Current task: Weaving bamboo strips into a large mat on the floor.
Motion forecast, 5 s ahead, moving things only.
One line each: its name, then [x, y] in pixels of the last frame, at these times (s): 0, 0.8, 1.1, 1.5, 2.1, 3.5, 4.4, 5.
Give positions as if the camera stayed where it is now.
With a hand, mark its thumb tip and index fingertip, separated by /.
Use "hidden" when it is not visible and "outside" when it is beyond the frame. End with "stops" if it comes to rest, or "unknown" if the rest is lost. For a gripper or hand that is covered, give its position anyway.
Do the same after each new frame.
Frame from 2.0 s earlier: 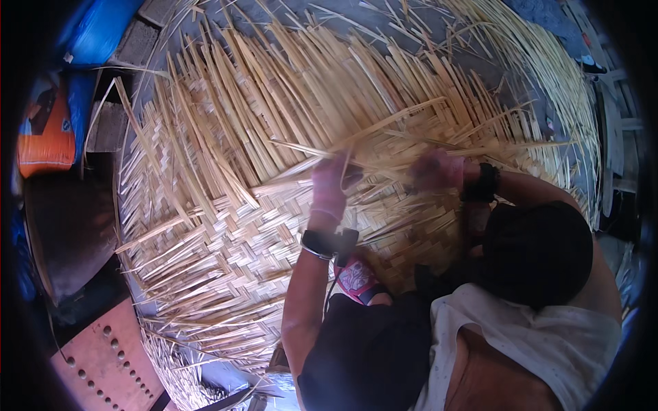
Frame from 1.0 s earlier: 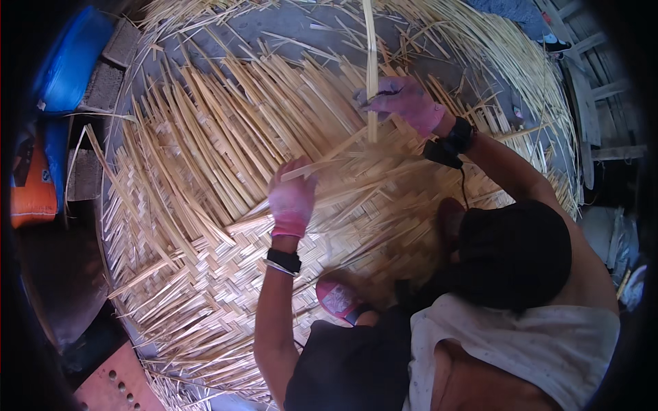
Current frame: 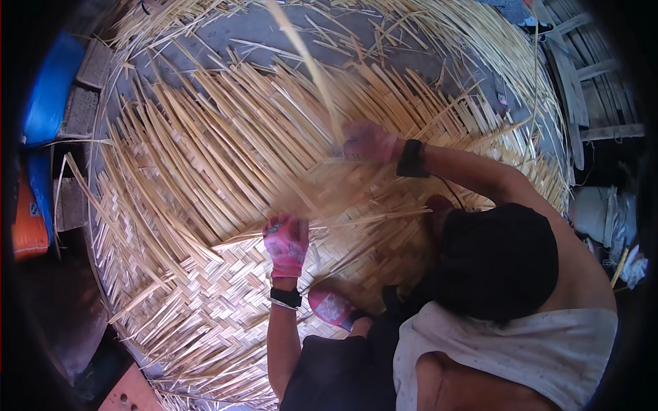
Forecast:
single pale bamboo strip: [314, 67] [351, 63] [355, 69] [346, 69] [284, 91] hidden hidden hidden
left hand: [307, 224]/[301, 223] [306, 226]/[301, 225] [307, 226]/[302, 224] [306, 225]/[301, 224] [307, 226]/[301, 225] [302, 225]/[296, 219] [245, 227]/[240, 219] [246, 214]/[243, 209]
right hand: [343, 151]/[346, 142] [338, 130]/[344, 134] [345, 148]/[349, 144] [349, 154]/[352, 150] [348, 159]/[350, 152] [335, 138]/[334, 131] [279, 203]/[278, 185] [290, 184]/[288, 179]

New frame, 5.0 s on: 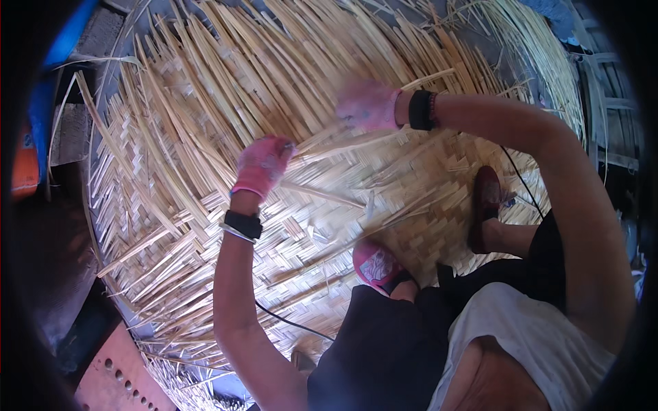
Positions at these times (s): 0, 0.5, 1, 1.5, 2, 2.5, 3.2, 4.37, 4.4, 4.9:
narrow bunch of bamboo strips: hidden [221, 96] [173, 92] [164, 80] hidden hidden hidden [115, 236] stops
wide bunch of bamboo strips: hidden hidden [251, 56] [317, 48] [322, 52] [333, 52] [277, 57] hidden hidden hidden
left hand: [295, 150]/[289, 145] [269, 138]/[270, 145] [257, 150]/[261, 153] [258, 152]/[254, 148] [292, 200]/[287, 194] [186, 133]/[179, 122] [280, 149]/[270, 141] [233, 198]/[237, 190] stops
right hand: [354, 123]/[350, 118] [303, 114]/[299, 115] [266, 109]/[272, 101] [299, 122]/[298, 112] [299, 129]/[298, 119] [308, 130]/[303, 122] [294, 132]/[292, 119] [356, 232]/[338, 213] stops

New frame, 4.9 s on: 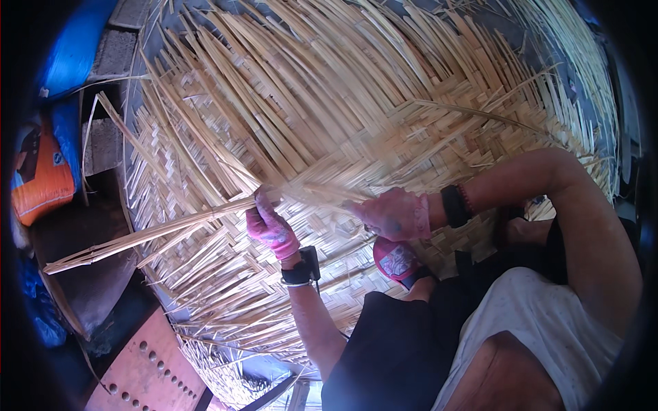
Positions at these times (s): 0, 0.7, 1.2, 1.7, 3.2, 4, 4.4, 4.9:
narrow bunch of bamboo strips: [149, 234] [149, 179] [208, 108] [259, 62] hidden hidden hidden hidden
left hand: [259, 197]/[263, 189] [268, 179]/[271, 174] [282, 150]/[277, 145] [318, 151]/[317, 145] [344, 120]/[340, 129] [348, 120]/[346, 117] [402, 101]/[389, 96] [391, 101]/[384, 103]
right hand: [372, 228]/[358, 210] [319, 127]/[320, 111] [317, 142]/[325, 128] [359, 127]/[361, 118] [343, 97]/[350, 86] [419, 83]/[412, 76] [441, 86]/[429, 82] [406, 74]/[400, 62]

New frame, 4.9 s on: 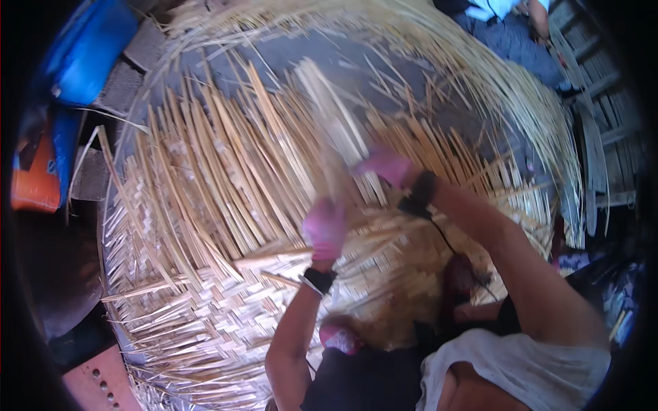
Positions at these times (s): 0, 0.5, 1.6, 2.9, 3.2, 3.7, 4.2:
long bamboo weaving strip: hidden hidden hidden [357, 218] [346, 228] [366, 215] [355, 197]
left hand: [343, 203]/[337, 204] [355, 200]/[349, 198] [405, 185]/[394, 185] [214, 259]/[211, 251] [191, 271]/[181, 265] [202, 278]/[188, 271] [203, 274]/[190, 268]
right hand: [360, 178]/[356, 165] [397, 172]/[391, 164] [400, 138]/[407, 135] [362, 226]/[360, 218] [360, 236]/[358, 225] [348, 221]/[346, 218] [348, 210]/[351, 204]

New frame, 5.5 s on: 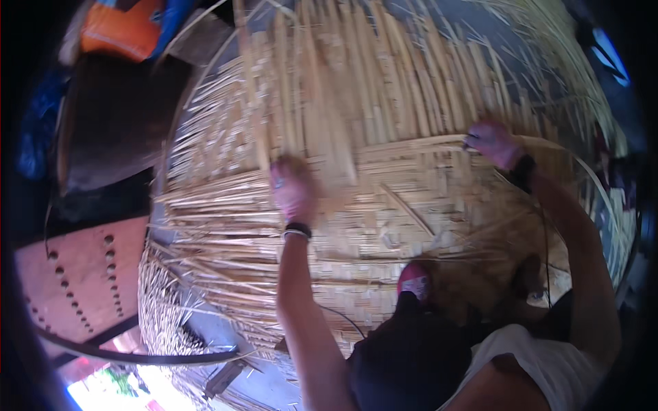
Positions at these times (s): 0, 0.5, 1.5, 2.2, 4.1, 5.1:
long bamboo weaving strip: [458, 140] [500, 153] [527, 165] [615, 192] hidden [502, 164]
left hand: [311, 169]/[294, 155] [300, 176]/[287, 163] [292, 164]/[280, 159] [523, 187]/[524, 176] [562, 189]/[555, 185] [534, 152]/[529, 157]
right hand: [469, 141]/[476, 145] [496, 156]/[499, 159] [537, 177]/[531, 175] [552, 195]/[558, 192] [583, 187]/[587, 186] [545, 173]/[552, 170]

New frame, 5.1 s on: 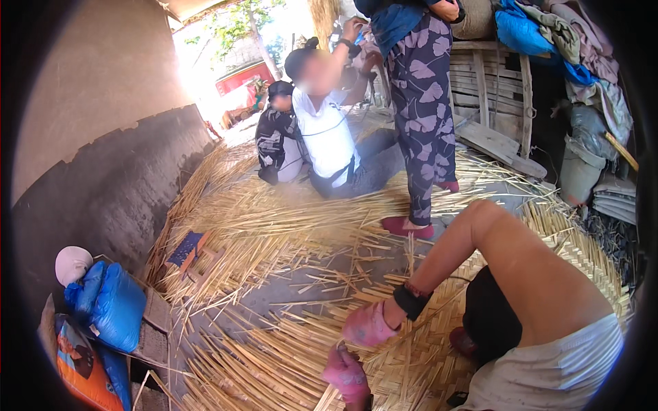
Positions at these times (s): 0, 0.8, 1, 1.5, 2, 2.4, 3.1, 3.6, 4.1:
long bamboo weaving strip: [339, 375] [340, 352] [340, 345] [342, 369] hidden hidden hidden hidden hidden
long bunch of bamboo strips: hidden hidden hidden hidden [259, 377] [217, 396] [223, 397] hidden hidden
flat bunch of bamboo strips: hidden hidden hidden hidden hidden hidden [253, 379] [264, 378] [346, 319]
left hand: [344, 347]/[349, 349] [313, 358]/[308, 346] [298, 366]/[289, 354] outside outside outside outside outside outside
right hand: [363, 342]/[365, 334] [379, 366]/[370, 354] [346, 371]/[329, 363] [339, 365]/[331, 368] [294, 386]/[295, 382] [292, 389]/[293, 386] [296, 404]/[295, 397] [309, 404]/[307, 397] [333, 387]/[332, 386]

